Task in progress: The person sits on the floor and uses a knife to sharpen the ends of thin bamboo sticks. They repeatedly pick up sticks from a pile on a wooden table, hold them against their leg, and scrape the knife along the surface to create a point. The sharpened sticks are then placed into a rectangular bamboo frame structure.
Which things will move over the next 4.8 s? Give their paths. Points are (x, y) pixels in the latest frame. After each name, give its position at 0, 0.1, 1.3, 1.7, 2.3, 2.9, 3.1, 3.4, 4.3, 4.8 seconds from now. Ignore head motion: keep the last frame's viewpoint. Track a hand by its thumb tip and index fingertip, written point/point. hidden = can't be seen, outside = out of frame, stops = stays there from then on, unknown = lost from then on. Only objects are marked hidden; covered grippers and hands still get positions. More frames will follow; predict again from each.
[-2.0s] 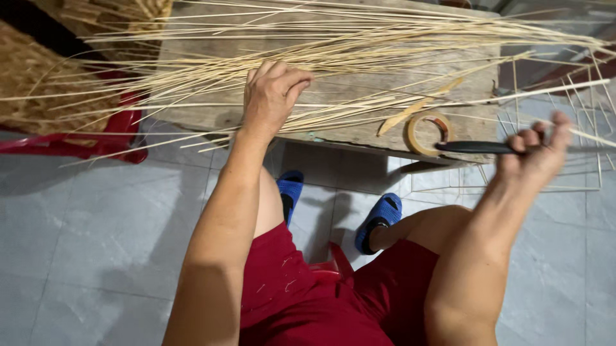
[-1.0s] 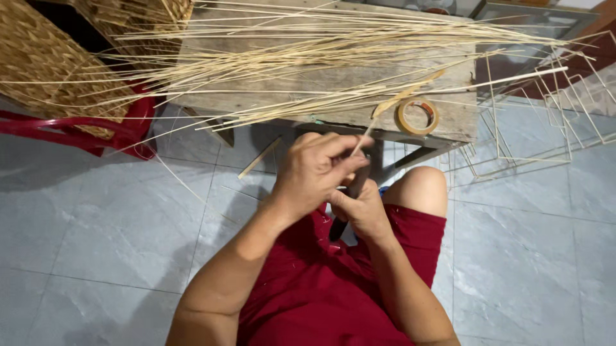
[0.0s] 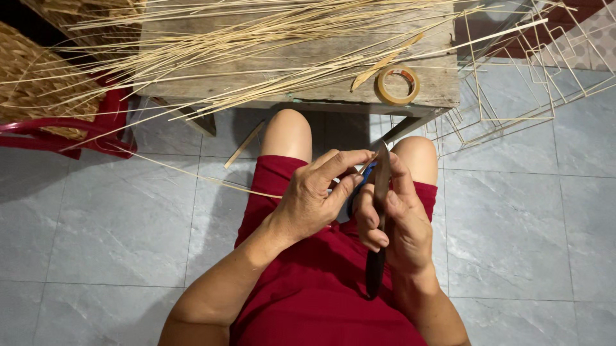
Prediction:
black-handled knife: (379, 219) (378, 219) (379, 219) (377, 217) (374, 214) (375, 209) (375, 206) (379, 207) (390, 203) (362, 206)
thin bamboo strip: (241, 188) (240, 188) (238, 190) (239, 190) (238, 190) (238, 189) (238, 189) (249, 193) (334, 166) (355, 147)
left hand: (358, 176)/(367, 152) (358, 177)/(368, 153) (349, 171)/(371, 151) (350, 165)/(363, 151) (347, 164)/(364, 150) (351, 164)/(362, 152) (355, 163)/(359, 151) (355, 168)/(362, 154) (345, 170)/(351, 154) (340, 148)/(334, 109)
right hand: (395, 193)/(387, 151) (394, 193)/(389, 151) (394, 194)/(387, 151) (390, 189)/(378, 147) (388, 184)/(373, 150) (391, 180)/(375, 151) (391, 178)/(375, 144) (393, 175)/(381, 144) (404, 161)/(389, 142) (365, 168)/(353, 156)

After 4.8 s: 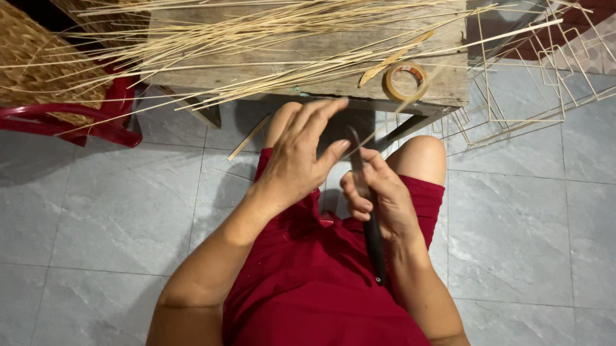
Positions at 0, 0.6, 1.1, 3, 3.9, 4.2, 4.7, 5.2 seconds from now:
black-handled knife: (366, 204) (335, 211) (357, 191) (363, 154) (360, 153) stops
thin bamboo strip: (361, 144) (363, 102) (384, 99) hidden hidden hidden hidden hidden
long bamboo stick: (342, 72) (342, 72) (342, 72) (342, 72) (342, 72) (342, 72) (342, 72) (256, 25)
left hand: (345, 144)/(341, 105) (395, 64)/(392, 76) (404, 69)/(377, 62) outside (267, 7)/(271, 10) (276, 33)/(274, 27) (271, 62)/(267, 59) (248, 28)/(251, 22)
right hand: (370, 165)/(358, 153) (325, 170)/(315, 162) (349, 157)/(339, 148) (361, 122)/(356, 118) (356, 123)/(351, 119) stops

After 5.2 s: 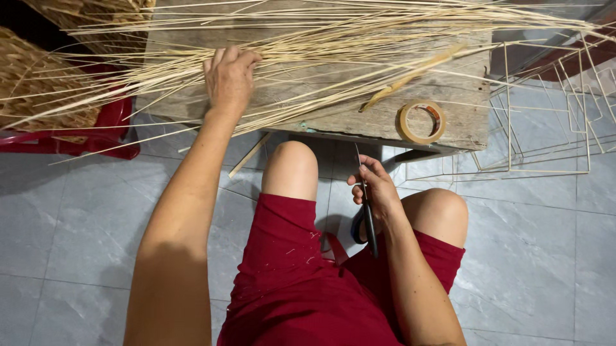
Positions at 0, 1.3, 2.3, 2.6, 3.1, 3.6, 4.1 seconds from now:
black-handled knife: (366, 201) (367, 204) (499, 228) (446, 230) (370, 231) (383, 277) (413, 334)
long bamboo stick: (265, 60) (147, 89) (346, 217) (296, 240) (227, 268) (254, 335) outside
left hand: (255, 63)/(259, 58) (156, 80)/(160, 73) (206, 236)/(209, 230) (245, 207)/(244, 195) (383, 251)/(389, 231) (382, 244)/(393, 228) (390, 268)/(409, 253)
right hand: (363, 166)/(359, 158) (361, 173)/(350, 168) (538, 208)/(528, 204) (450, 209)/(434, 204) (352, 240)/(355, 252) (355, 275)/(354, 227) (440, 311)/(427, 238)

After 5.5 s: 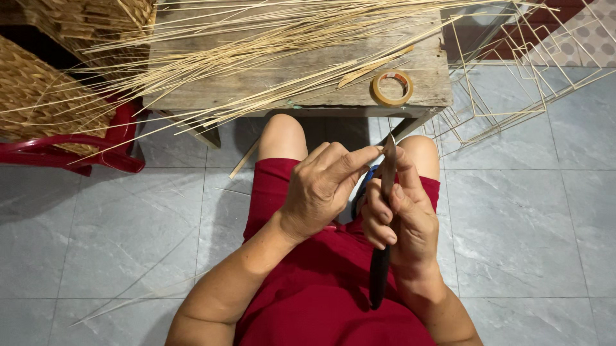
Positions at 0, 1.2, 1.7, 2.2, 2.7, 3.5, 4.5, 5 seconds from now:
black-handled knife: (384, 219) (397, 217) (397, 213) (378, 219) (359, 222) (360, 209) (340, 211) (366, 200)
long bamboo stick: (250, 240) (259, 214) (272, 208) (274, 206) (266, 207) (295, 175) (322, 156) (356, 130)
left hand: (363, 167)/(376, 146) (355, 163)/(370, 152) (345, 174)/(355, 167) (343, 168)/(347, 155) (359, 152)/(358, 142) (365, 141)/(363, 109) (395, 73)/(389, 66) (369, 131)/(366, 137)
right hand: (401, 187)/(392, 145) (405, 166)/(384, 151) (412, 166)/(392, 158) (381, 167)/(362, 155) (352, 174)/(343, 167) (353, 163)/(335, 152) (332, 170)/(318, 164) (361, 153)/(357, 151)

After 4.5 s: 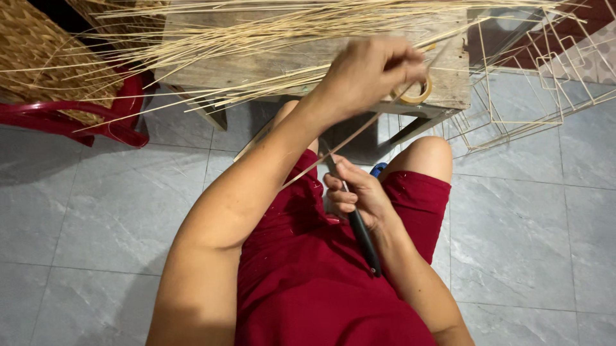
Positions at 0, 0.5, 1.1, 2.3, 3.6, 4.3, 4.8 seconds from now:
black-handled knife: (348, 206) (376, 197) (367, 193) (376, 194) (357, 195) (356, 194) (318, 231)
long bamboo stick: (337, 149) (373, 126) (377, 122) (389, 112) (385, 95) (401, 86) (370, 40)
left hand: (423, 70)/(417, 62) (387, 128)/(382, 133) (404, 98)/(404, 89) (369, 122)/(389, 119) (373, 115)/(373, 120) (362, 125)/(366, 133) (357, 67)/(368, 69)
right hand: (344, 163)/(331, 157) (376, 149)/(372, 147) (361, 151)/(352, 147) (368, 143)/(361, 144) (344, 153)/(337, 151) (344, 150)/(338, 151) (293, 201)/(284, 202)

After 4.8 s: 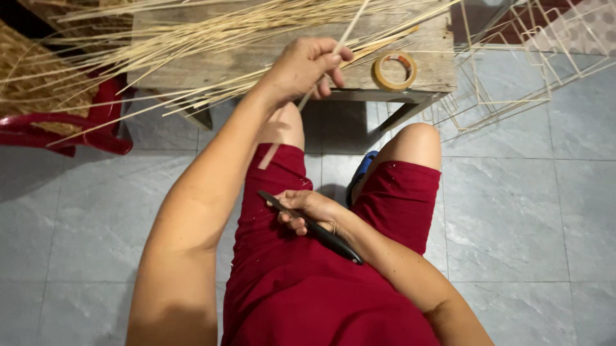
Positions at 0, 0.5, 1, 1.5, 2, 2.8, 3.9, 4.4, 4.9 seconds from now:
black-handled knife: (310, 227) (361, 175) (374, 143) (383, 131) (356, 142) (384, 130) (393, 104) (415, 91) (431, 78)
long bamboo stick: (351, 27) (369, 56) (372, 114) (345, 132) (368, 97) (392, 97) (383, 81) (414, 59) (419, 55)
split bamboo strip: hidden hidden hidden hidden hidden (326, 89) (276, 40) (210, 78) (217, 19)
left hand: (339, 56)/(350, 58) (275, 124)/(276, 126) (221, 228)/(227, 231) (172, 236)/(174, 233) (313, 132)/(316, 120) (284, 122)/(289, 118) (258, 45)/(265, 40) (205, 80)/(206, 77) (241, 8)/(242, 5)
right hand: (283, 198)/(274, 200) (361, 138)/(347, 134) (379, 108)/(370, 107) (388, 96)/(377, 97) (345, 114)/(337, 117) (382, 100)/(382, 96) (397, 72)/(394, 74) (429, 47)/(426, 53) (438, 43)/(434, 50)

